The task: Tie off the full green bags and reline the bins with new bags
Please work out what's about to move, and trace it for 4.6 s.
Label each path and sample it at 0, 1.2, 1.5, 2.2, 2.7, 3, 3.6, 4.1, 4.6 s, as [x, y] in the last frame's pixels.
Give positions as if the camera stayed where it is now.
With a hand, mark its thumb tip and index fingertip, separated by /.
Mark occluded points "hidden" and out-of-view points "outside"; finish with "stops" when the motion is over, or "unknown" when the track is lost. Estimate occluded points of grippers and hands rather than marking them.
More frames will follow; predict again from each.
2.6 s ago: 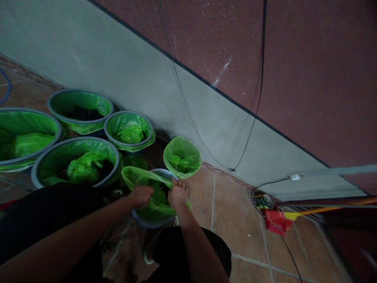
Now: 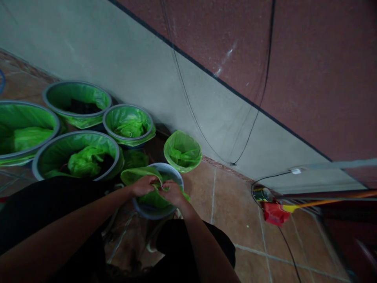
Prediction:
filled green drawstring bag: [153, 193] [164, 191] [162, 194] [161, 194] [159, 195] [158, 194] [156, 197] [153, 196] [151, 199]
left hand: [152, 190]/[161, 186] [169, 193]/[168, 167] [161, 191]/[165, 188] [171, 180]/[171, 186] [167, 177]/[165, 182] [170, 190]/[167, 194] [170, 178]/[162, 187] [165, 190]/[170, 192] [166, 187]/[172, 184]
right hand: [159, 193]/[159, 192] [177, 168]/[173, 167] [188, 169]/[182, 169] [185, 161]/[181, 162] [174, 170]/[169, 175] [168, 168]/[162, 169] [164, 182]/[161, 179] unknown

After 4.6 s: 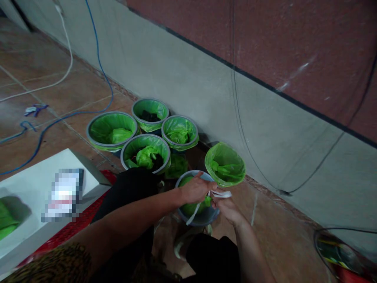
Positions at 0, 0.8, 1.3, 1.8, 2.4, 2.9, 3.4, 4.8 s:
filled green drawstring bag: [194, 201] [196, 199] [197, 200] [201, 199] [211, 207] [206, 203] stops
left hand: [209, 195]/[215, 193] [210, 187]/[211, 190] [211, 190]/[209, 193] [208, 184]/[202, 188] [218, 196]/[215, 197] [216, 185]/[211, 184] [212, 189]/[211, 188] [210, 183]/[209, 183]
right hand: [209, 193]/[209, 198] [217, 186]/[214, 187] [219, 180]/[221, 193] [219, 185]/[220, 193] [220, 180]/[217, 189] [211, 187]/[208, 189] [213, 192]/[209, 194] [208, 184]/[207, 187]

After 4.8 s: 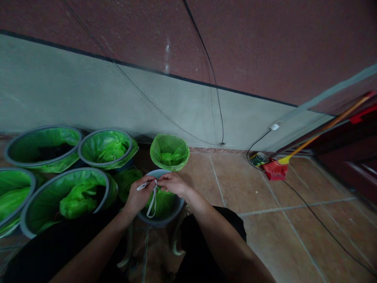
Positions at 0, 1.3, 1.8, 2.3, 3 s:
left hand: [156, 181]/[157, 182] [157, 183]/[156, 185] [156, 185]/[157, 187] stops
right hand: [155, 183]/[155, 187] [157, 187]/[154, 182] [160, 184]/[154, 181] [166, 183]/[162, 185] [159, 201]/[154, 200]

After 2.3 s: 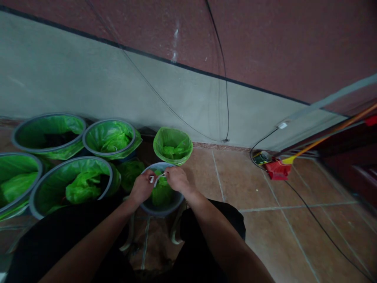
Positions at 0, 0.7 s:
right hand: [168, 176]/[165, 177] [161, 192]/[156, 191]

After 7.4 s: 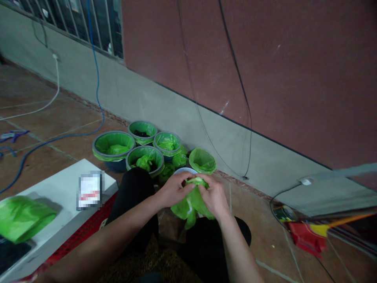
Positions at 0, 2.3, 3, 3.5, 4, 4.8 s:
empty green drawstring bag: [191, 204] [190, 171] [185, 177] [164, 178] [175, 180] [179, 184]
left hand: [195, 186]/[198, 185] [160, 154]/[165, 158] [162, 167]/[158, 168] unknown
right hand: [200, 185]/[192, 176] [224, 194]/[221, 193] [211, 211]/[209, 214] [199, 212]/[196, 206] [224, 205]/[219, 203] [200, 185]/[193, 180]

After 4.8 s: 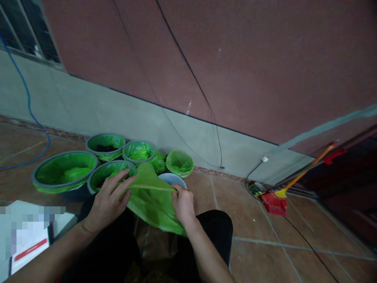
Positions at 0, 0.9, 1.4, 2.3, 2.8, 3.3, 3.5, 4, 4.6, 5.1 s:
empty green drawstring bag: [153, 199] [154, 211] [164, 204] [161, 215] [158, 209] [166, 190] [166, 192] [168, 190] [173, 185] [178, 184]
left hand: [127, 190]/[135, 179] [141, 195]/[149, 185] [139, 194]/[143, 189] [154, 207]/[153, 211] [157, 185]/[160, 185] [162, 168]/[162, 169] [169, 168]/[168, 170] [169, 168]/[169, 170] [170, 168]/[170, 170] [166, 167]/[164, 172]
right hand: [176, 193]/[169, 189] [166, 187]/[159, 181] [190, 194]/[195, 176] [192, 193]/[185, 185] [170, 190]/[169, 181] [188, 174]/[185, 173] [175, 173]/[175, 165] [182, 169]/[179, 169] [180, 174]/[182, 165] [194, 173]/[192, 176]

